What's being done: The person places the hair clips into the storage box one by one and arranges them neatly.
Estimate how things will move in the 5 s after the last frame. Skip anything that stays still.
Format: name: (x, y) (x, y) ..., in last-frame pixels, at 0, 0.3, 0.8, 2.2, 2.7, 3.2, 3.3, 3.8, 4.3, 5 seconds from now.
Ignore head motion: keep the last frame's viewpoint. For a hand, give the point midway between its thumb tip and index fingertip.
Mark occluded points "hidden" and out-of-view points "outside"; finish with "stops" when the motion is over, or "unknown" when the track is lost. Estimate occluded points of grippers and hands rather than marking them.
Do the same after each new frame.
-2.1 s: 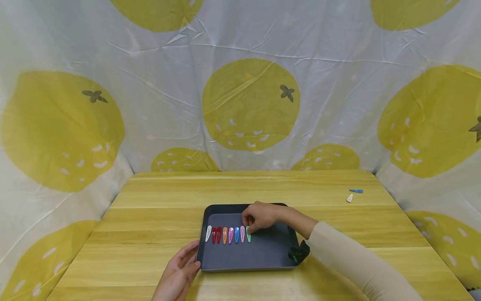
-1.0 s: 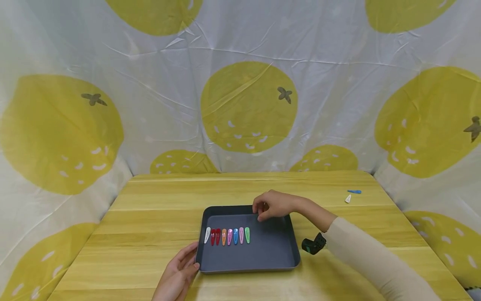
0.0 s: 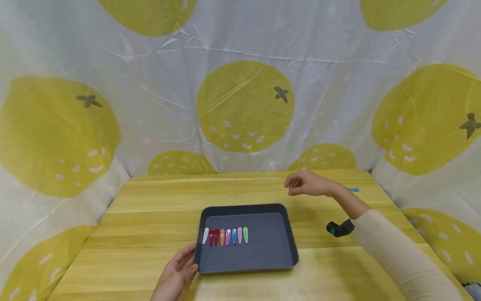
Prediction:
white hair clip: (345, 197) (345, 197) (345, 197) (343, 198) (341, 197) (330, 191) (329, 191) (319, 188) (303, 189) (281, 197)
right hand: (283, 192) (297, 184) (326, 188) (339, 200) (334, 196) (325, 190) (323, 190) (315, 187) (299, 187) (275, 195)

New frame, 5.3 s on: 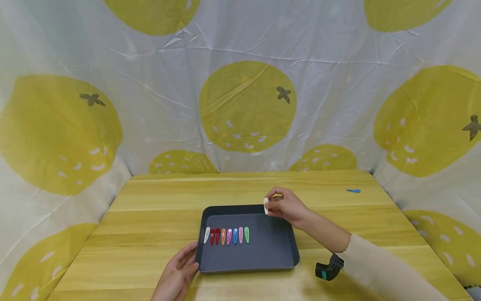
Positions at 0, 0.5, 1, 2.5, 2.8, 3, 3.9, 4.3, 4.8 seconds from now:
white hair clip: (266, 206) (257, 221) (252, 233) stops
right hand: (260, 204) (250, 220) (247, 233) (254, 229) (261, 223) (265, 215) (296, 190) (314, 181) (334, 175)

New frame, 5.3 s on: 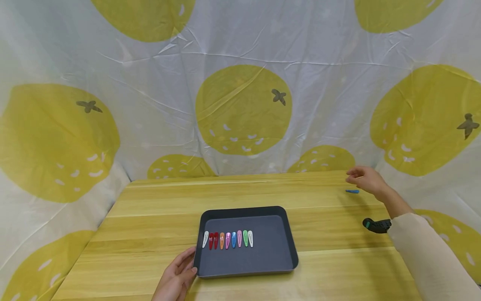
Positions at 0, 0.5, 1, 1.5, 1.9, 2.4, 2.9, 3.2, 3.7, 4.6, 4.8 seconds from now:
blue hair clip: (353, 191) (353, 191) (352, 190) (352, 191) (351, 193) (348, 191) (341, 192) (336, 193) (325, 196) (298, 205) (290, 208)
right hand: (342, 176) (350, 182) (350, 187) (352, 192) (351, 194) (347, 192) (337, 191) (332, 191) (319, 197) (293, 205) (285, 208)

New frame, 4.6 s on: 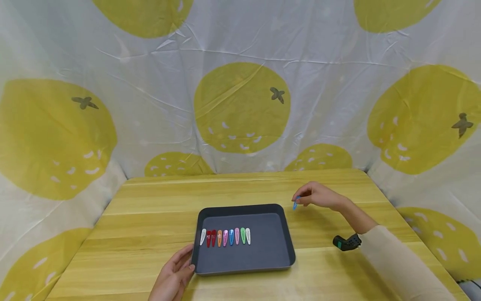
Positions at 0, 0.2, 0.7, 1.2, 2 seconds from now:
blue hair clip: (296, 202) (288, 206) (269, 217) (257, 230) (255, 236)
right hand: (291, 203) (283, 205) (262, 217) (251, 227) (248, 233)

